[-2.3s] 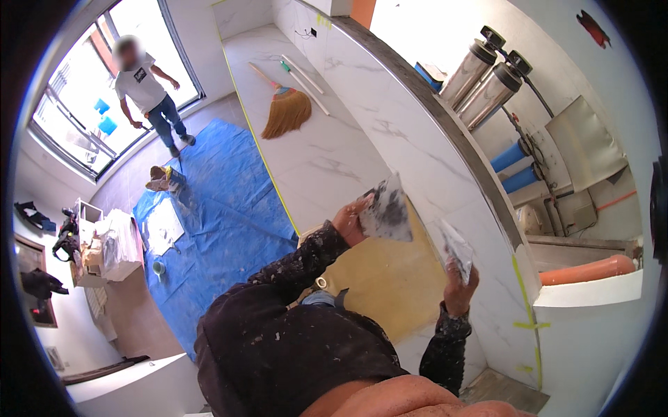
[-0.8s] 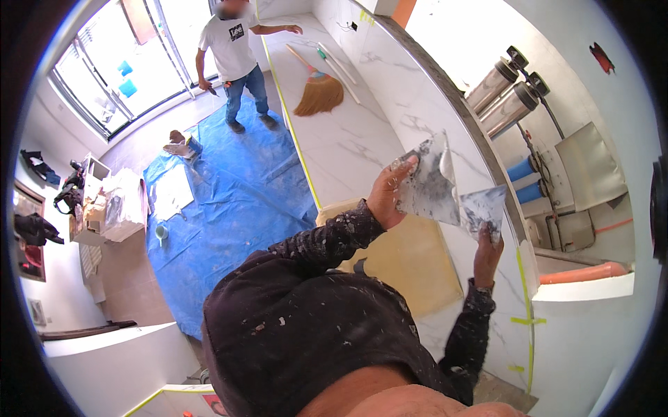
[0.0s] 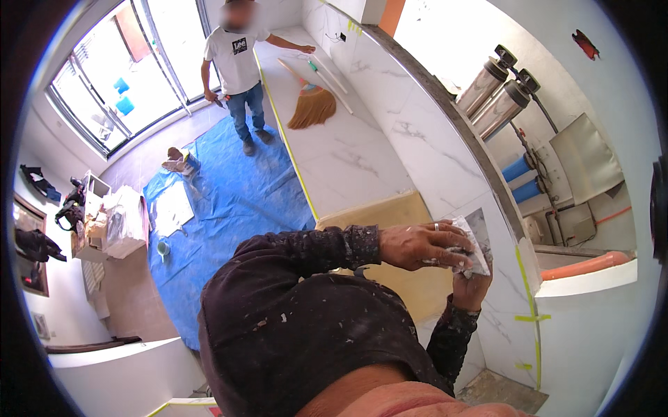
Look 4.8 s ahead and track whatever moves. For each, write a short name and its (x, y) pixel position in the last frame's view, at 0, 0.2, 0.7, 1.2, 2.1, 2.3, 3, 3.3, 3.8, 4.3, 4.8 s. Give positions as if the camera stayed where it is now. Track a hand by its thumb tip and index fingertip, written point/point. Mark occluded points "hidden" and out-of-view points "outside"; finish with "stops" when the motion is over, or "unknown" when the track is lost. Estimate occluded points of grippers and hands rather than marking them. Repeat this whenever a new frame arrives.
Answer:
wide metal putty scraper: (472, 250) (459, 249) (415, 226) (406, 213) (406, 252) (402, 244) (413, 247) (416, 248) (416, 250) (428, 255) (413, 261)
smaller metal putty scraper: (478, 229) (476, 236) (457, 244) hidden hidden hidden hidden hidden hidden hidden (402, 335)
left hand: (440, 269)/(470, 268) (431, 265)/(462, 262) (409, 209)/(418, 205) (386, 197)/(401, 197) (396, 229)/(412, 242) (392, 223)/(407, 234) (405, 224)/(419, 236) (408, 226)/(421, 238) (408, 226)/(422, 239) (419, 230)/(430, 245) (411, 234)/(423, 247)
right hand: (481, 252)/(475, 239) (471, 262)/(473, 248) (455, 270)/(458, 247) (419, 312)/(422, 299) (412, 323)/(415, 316) (413, 321)/(416, 315) (412, 320)/(413, 316) (412, 319)/(412, 317) (411, 321)/(410, 320) (404, 339)/(404, 340) (399, 343)/(399, 345)

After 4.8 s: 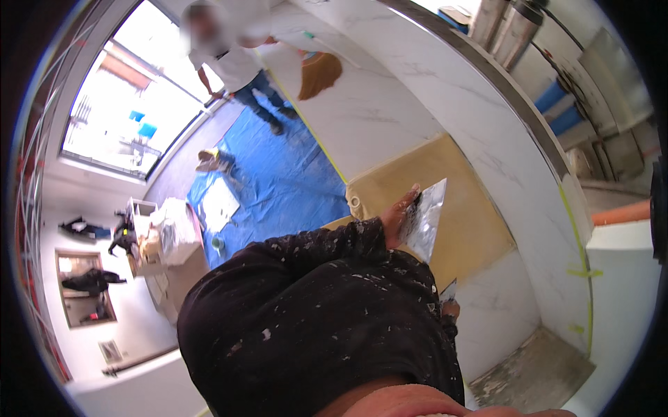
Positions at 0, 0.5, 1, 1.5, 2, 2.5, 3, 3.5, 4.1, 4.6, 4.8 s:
wide metal putty scraper: (425, 220) (420, 218) (421, 216) (396, 211) (331, 217) (299, 229) (285, 278) (293, 304) (307, 354) (328, 366) (308, 366)
smaller metal putty scraper: (449, 293) (457, 288) (452, 278) (446, 267) (440, 256) (444, 266) (434, 242) (385, 230) (330, 217) (327, 232) (342, 217)
left hand: (418, 189)/(436, 201) (409, 191)/(424, 199) (406, 187)/(423, 198) (374, 180)/(395, 193) (308, 199)/(331, 200) (283, 217)/(297, 221) (267, 271)/(281, 268) (270, 307)/(287, 297) (296, 366)/(299, 352) (319, 381)/(322, 366) (300, 379)/(303, 365)
right hand: (446, 303)/(447, 304) (453, 296)/(455, 296) (451, 293)/(456, 289) unknown

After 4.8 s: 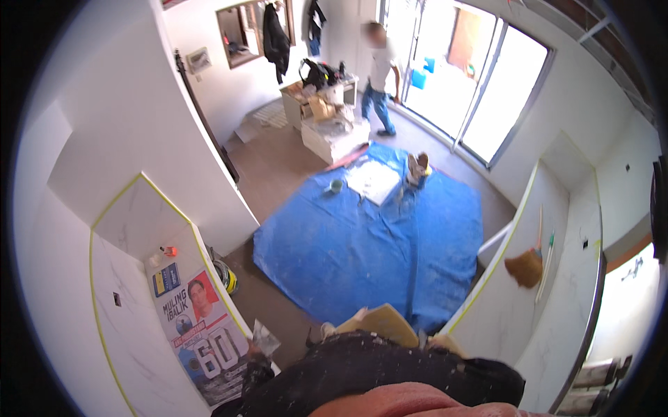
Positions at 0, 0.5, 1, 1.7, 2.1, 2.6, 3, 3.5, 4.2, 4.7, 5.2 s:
wide metal putty scraper: (264, 339) (278, 279) (337, 226) (269, 249) (320, 225) (387, 204) (441, 206) (466, 187) (493, 178) (514, 171) (511, 166)
smaller metal putty scraper: (423, 339) (399, 319) (428, 309) (316, 250) (359, 239) (408, 219) (450, 217) (474, 193) (500, 183) (521, 176) (516, 170)
left hand: (246, 334)/(261, 332) (265, 265)/(276, 268) (342, 208)/(344, 219) (278, 237)/(285, 237) (319, 218)/(326, 219) (383, 199)/(388, 202) (438, 198)/(443, 204) (464, 180)/(470, 184) (493, 177)/(494, 176) (511, 173)/(514, 168) (516, 165)/(516, 165)
right hand: (422, 343)/(426, 344) (396, 327)/(400, 325) (430, 317)/(434, 314) (319, 256)/(320, 256) (353, 244)/(354, 244) (402, 221)/(399, 222) (441, 214)/(439, 216) (462, 200)/(460, 202) (512, 202)/(510, 203) (567, 239)/(568, 241) (589, 251)/(590, 255)

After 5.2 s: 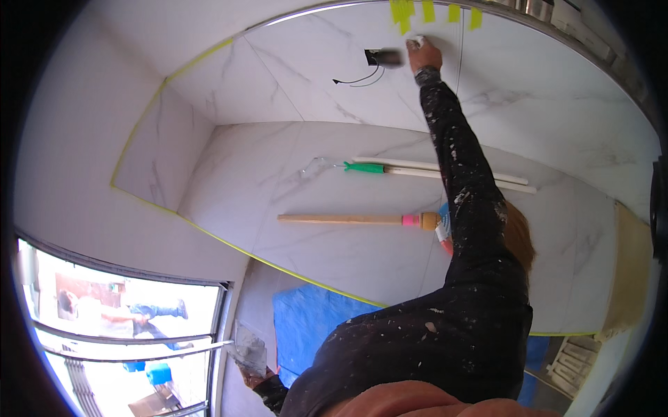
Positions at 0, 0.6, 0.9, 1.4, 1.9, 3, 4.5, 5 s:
wide metal putty scraper: (247, 357) (251, 342) (252, 344) (256, 345) (255, 344) (260, 351) stops
smaller metal putty scraper: (246, 337) (252, 320) (253, 321) (257, 322) (257, 321) (260, 328) stops
left hand: (237, 347)/(232, 336) (241, 341)/(237, 328) (242, 346)/(239, 333) (250, 353)/(247, 340) (257, 353)/(248, 342) (256, 362)/(252, 348) (253, 359)/(255, 345) (255, 356)/(256, 343)
right hand: (408, 42)/(414, 39) (395, 42)/(400, 37) (394, 51)/(398, 40) (398, 52)/(397, 37) (408, 44)/(403, 41) (406, 40)/(395, 39) (409, 30)/(403, 38) (405, 34)/(399, 36)

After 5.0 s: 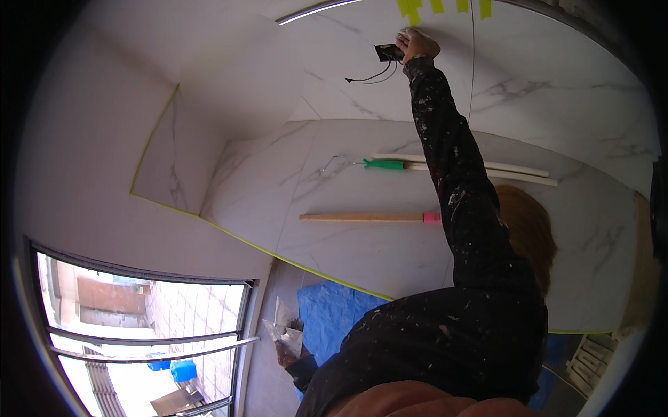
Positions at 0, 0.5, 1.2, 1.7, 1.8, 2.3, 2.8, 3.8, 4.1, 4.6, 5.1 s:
yellow-green masking tape strip: (412, 10) (412, 10) (412, 10) (412, 10) (412, 10) (412, 10) (412, 10) (407, 4) (405, 2) outside (430, 1)
right hand: (410, 27)/(404, 29) (409, 20)/(406, 25) outside/(417, 1) (417, 30)/(425, 28) (416, 27)/(415, 25) (404, 23)/(402, 20) (401, 18)/(399, 9) (407, 5)/(404, 0) (412, 25)/(410, 19) outside outside

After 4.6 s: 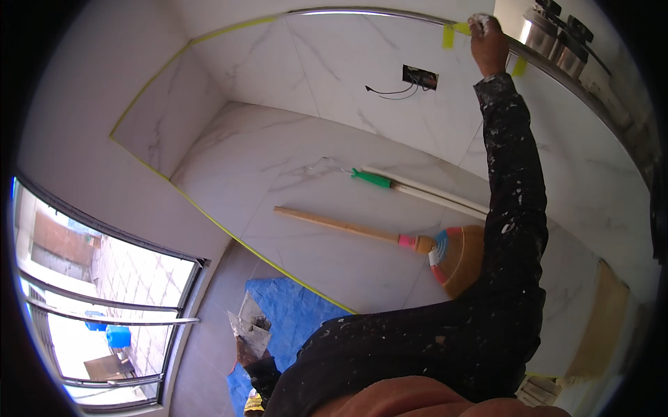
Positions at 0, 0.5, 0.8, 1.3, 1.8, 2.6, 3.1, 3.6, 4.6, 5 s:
wide metal putty scraper: (248, 334) (249, 329) (248, 327) (247, 329) (245, 329) (248, 331) (252, 330) (251, 332) (245, 309) (237, 247)
smaller metal putty scraper: (253, 312) (254, 307) (253, 305) (252, 307) (251, 306) (253, 308) (256, 308) (255, 311) (254, 288) (253, 230)
yellow-green masking tape strip: (462, 28) (483, 47) (470, 51) (439, 79) (428, 66) hidden hidden hidden hidden hidden
left hand: (235, 340)/(238, 323) (237, 336)/(242, 317) (237, 335)/(240, 318) (245, 334)/(239, 318) (230, 333)/(237, 316) (233, 336)/(237, 317) (238, 336)/(244, 321) (238, 339)/(242, 324) (229, 312)/(238, 299) (222, 239)/(235, 233)
right hand: (475, 29)/(477, 22) (473, 24)/(480, 23) (462, 27)/(470, 20) (448, 63)/(444, 60) (443, 54)/(440, 49) (445, 53)/(446, 51) (448, 46)/(452, 45) (443, 50)/(445, 51) (448, 56)/(453, 49) (451, 56)/(458, 50)

